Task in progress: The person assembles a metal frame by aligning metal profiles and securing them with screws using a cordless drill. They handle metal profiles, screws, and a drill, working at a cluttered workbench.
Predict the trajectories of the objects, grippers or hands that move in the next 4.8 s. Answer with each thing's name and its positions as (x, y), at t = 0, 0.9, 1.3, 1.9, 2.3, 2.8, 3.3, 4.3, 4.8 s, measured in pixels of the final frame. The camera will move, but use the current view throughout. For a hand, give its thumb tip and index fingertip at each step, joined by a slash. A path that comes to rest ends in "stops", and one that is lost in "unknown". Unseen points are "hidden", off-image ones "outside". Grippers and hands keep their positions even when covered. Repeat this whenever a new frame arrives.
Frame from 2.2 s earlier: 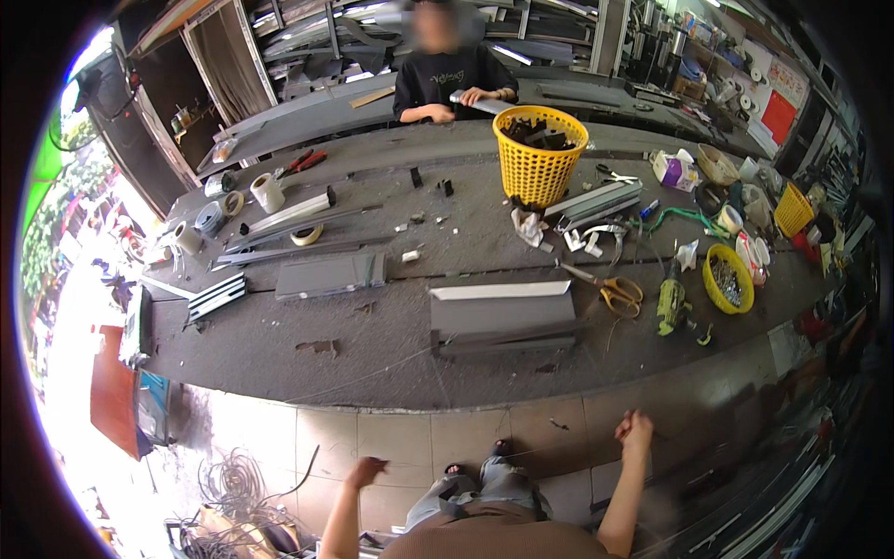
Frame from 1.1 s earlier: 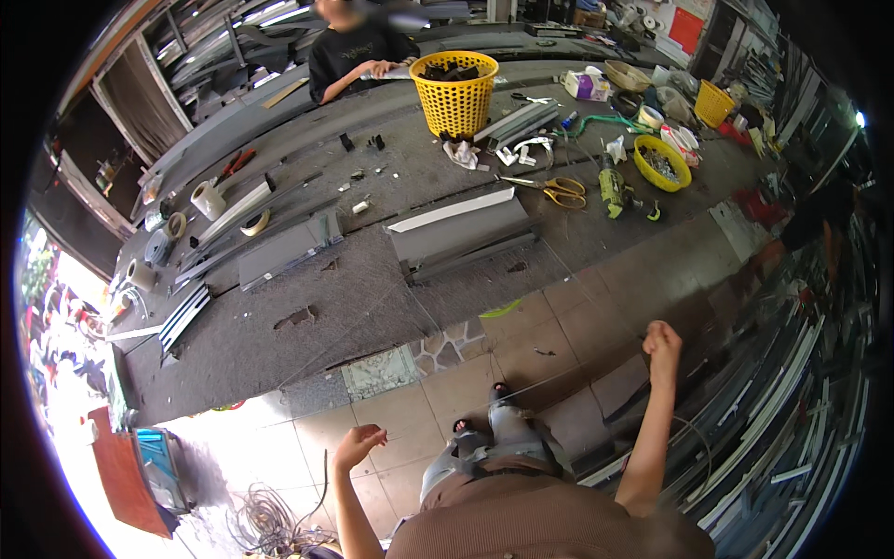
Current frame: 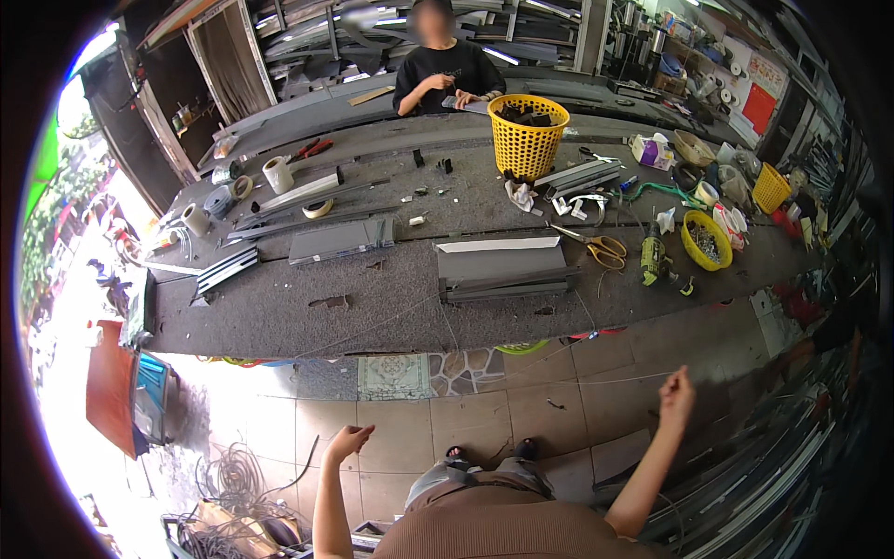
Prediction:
thin grey cord: (601, 382) (458, 426) (454, 396) (458, 348) (552, 307) (594, 279) (577, 276) (574, 276) (579, 286)
left hand: (373, 425)/(366, 442) (455, 419)/(450, 427) (375, 391)/(372, 403) (334, 348)/(331, 365) (563, 302)/(553, 300) (571, 280)/(570, 264) (561, 271)/(561, 253) (570, 280)/(570, 257) (578, 281)/(573, 279)
right hand: (682, 368)/(676, 378) (460, 440)/(456, 436) (536, 388)/(528, 395) (549, 379)/(548, 375) (553, 317)/(538, 306) (603, 278)/(593, 282) (587, 285)/(584, 277) (577, 286)/(576, 280) (577, 292)/(577, 284)

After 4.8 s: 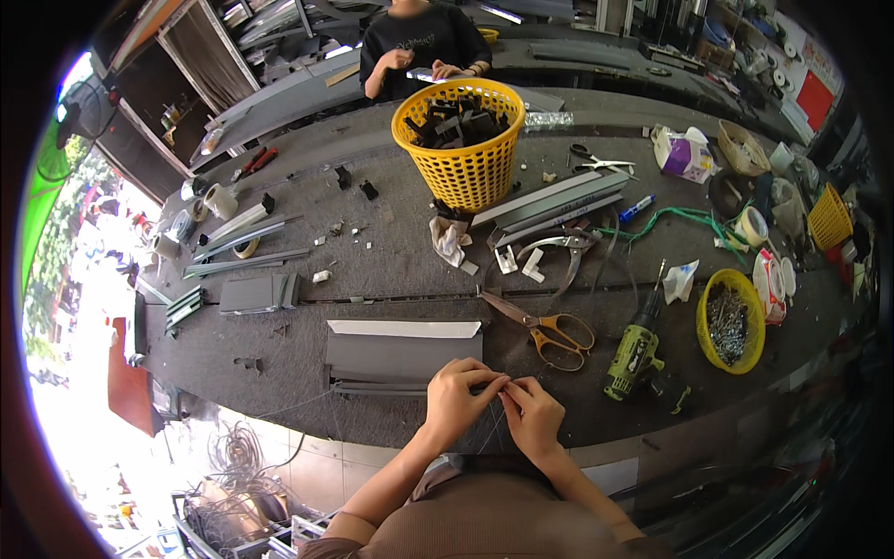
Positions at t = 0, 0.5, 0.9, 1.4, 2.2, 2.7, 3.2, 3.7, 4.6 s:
thin grey cord: (504, 386) (504, 382) (516, 391) (513, 395) (519, 407) (531, 409) (500, 395) (492, 385) (500, 388)
left hand: (502, 381)/(498, 375) (514, 385)/(511, 356) (520, 405)/(530, 385) (498, 417)/(507, 410) (513, 410)/(519, 412) (530, 417)/(526, 418) (474, 375)/(484, 388) (492, 378)/(491, 383) (482, 383)/(502, 376)
right hand: (501, 393)/(504, 380) (511, 388)/(507, 379) (523, 385)/(521, 384) (517, 386)/(518, 398) (517, 400)/(522, 401) (531, 397)/(535, 407) (510, 397)/(513, 398) (498, 395)/(498, 382) (509, 389)/(511, 398)

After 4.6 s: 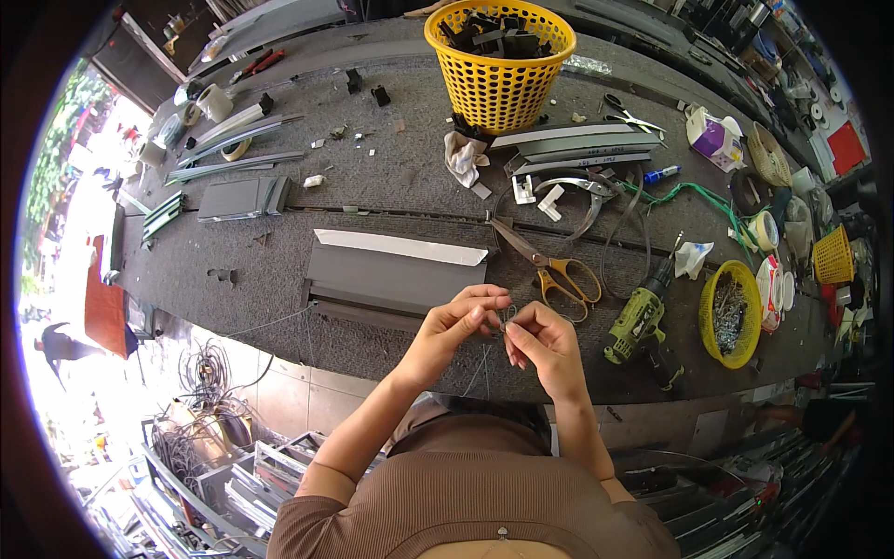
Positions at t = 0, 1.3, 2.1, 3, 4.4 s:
left hand: (483, 313)/(505, 309) (477, 300)/(493, 296) (473, 300)/(477, 303) (500, 338)/(507, 336) (457, 277)/(476, 273)
right hand: (510, 325)/(511, 335) (512, 319)/(506, 312) (516, 331)/(512, 318) (526, 323)/(519, 329) (514, 325)/(505, 324)

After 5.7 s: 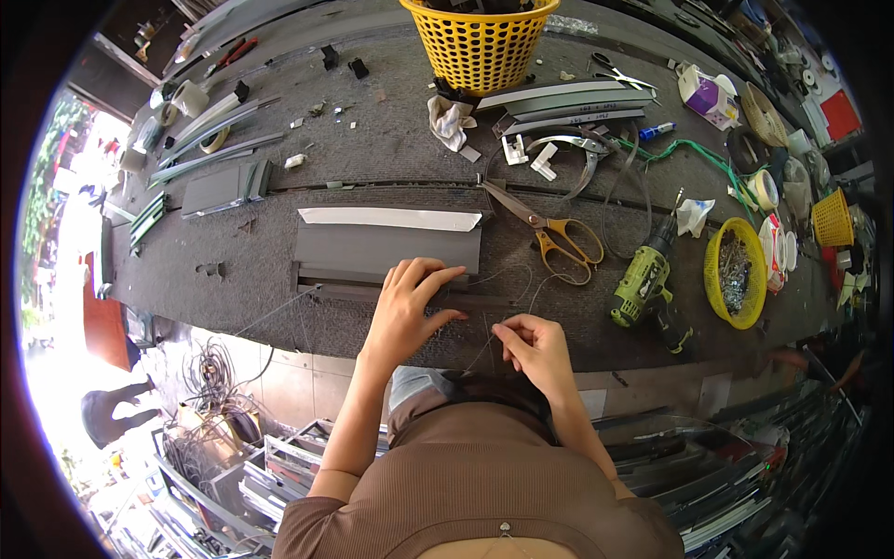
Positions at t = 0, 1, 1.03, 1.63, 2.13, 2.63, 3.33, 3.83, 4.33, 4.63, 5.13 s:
thin grey cord: (503, 324) (253, 319) (253, 319) (294, 305) (276, 327) (262, 338) (241, 315) stops
left hand: (460, 318)/(457, 269) (358, 299)/(352, 277) (352, 296)/(345, 278) (311, 310)/(303, 308) (220, 330)/(234, 342) (132, 372)/(139, 367) (326, 265)/(322, 244) (327, 300)/(327, 289) (298, 303)/(297, 292) stops
right hand: (498, 333)/(497, 335) (495, 312)/(506, 297) (486, 307)/(497, 292) (505, 319)/(523, 307) (583, 375)/(589, 375) (723, 395)/(725, 399) (710, 302)/(708, 300) (622, 116)/(620, 114) (611, 116)/(613, 113) (610, 117)/(614, 117) (613, 107)/(616, 114)

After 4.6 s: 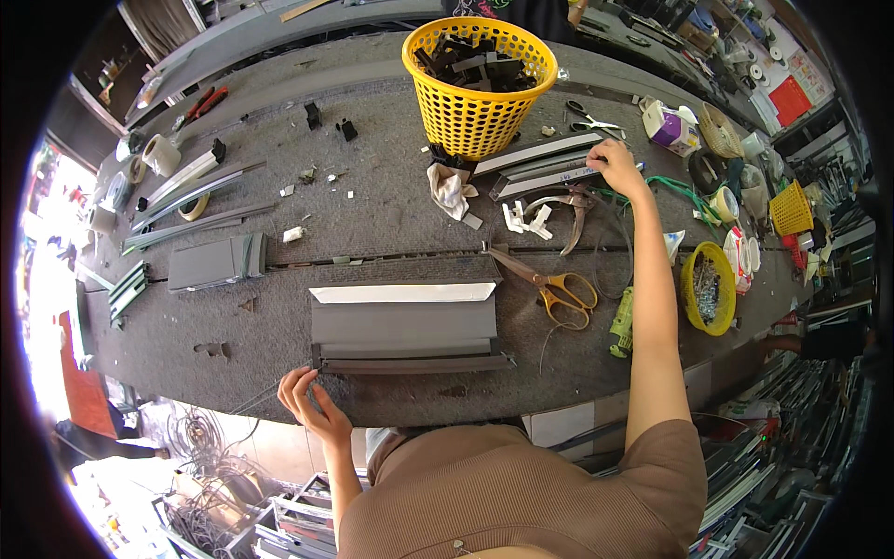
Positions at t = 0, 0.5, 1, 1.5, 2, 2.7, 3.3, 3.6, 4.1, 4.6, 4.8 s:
grey mitred metal profile: (549, 177) (553, 172) (568, 161) (567, 189) (349, 401) (351, 402) (345, 404) (345, 413) (362, 398) (355, 373) (360, 388)
protective film strip with handwriting: hidden hidden hidden hidden (379, 375) (369, 394) (366, 394) (367, 401) (364, 400) (353, 376) (363, 389)
left hand: (314, 384)/(312, 373) (314, 385)/(312, 374) (322, 388)/(318, 379) (369, 378)/(358, 362) (316, 382)/(373, 338) (322, 362)/(383, 356) (318, 365)/(382, 359) (324, 372)/(384, 367) (306, 370)/(354, 352) (292, 349)/(328, 318) (306, 353)/(364, 351)
right hand: (587, 163)/(589, 162) (588, 152)/(589, 158) (606, 148)/(616, 158) (627, 172)/(637, 198) (431, 394)/(438, 390) (292, 320)/(299, 311) (290, 325)/(295, 312) (283, 331)/(287, 321) (264, 333)/(276, 328) (293, 322)/(298, 323) (297, 318)/(295, 312)

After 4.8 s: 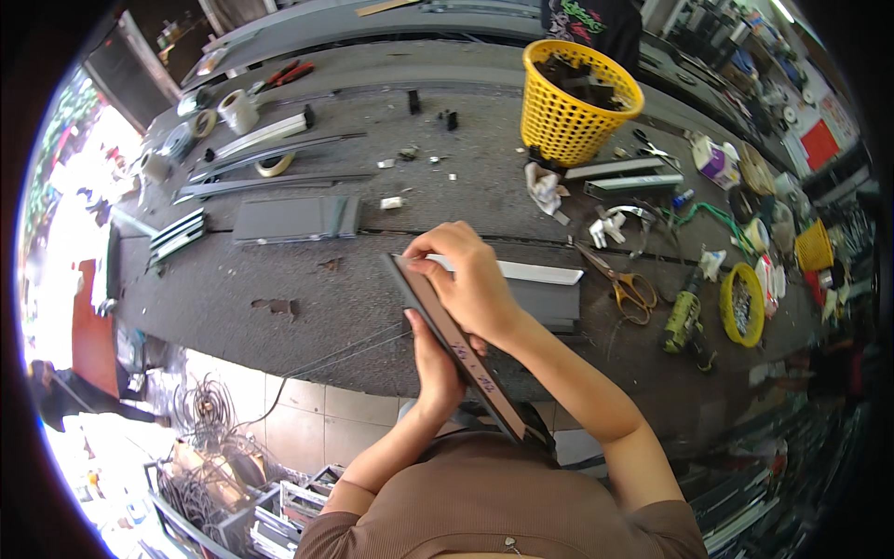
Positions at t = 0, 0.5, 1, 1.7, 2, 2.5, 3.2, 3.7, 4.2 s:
grey mitred metal profile: (457, 347) (468, 355) (466, 359) (456, 353) (456, 342) (478, 336) (470, 340) (424, 312) (345, 255)
protective film strip with handwriting: (462, 347) (472, 355) (472, 362) (460, 353) (464, 342) (486, 336) (485, 347) (511, 370) (682, 435)
left hand: (401, 309)/(461, 314) (422, 324)/(474, 324) (416, 330)/(468, 332) (405, 323)/(470, 331) (403, 309)/(461, 319) (433, 298)/(496, 326) (422, 301)/(471, 296) (361, 271)/(400, 260) (269, 241)/(303, 210)
right hand: (413, 266)/(414, 259) (409, 269)/(420, 264) (408, 268)/(416, 270) (411, 260)/(402, 260) (407, 254)/(403, 247) (452, 238)/(453, 234) (459, 274)/(461, 272) (563, 417)/(557, 404) (661, 465)/(658, 467)

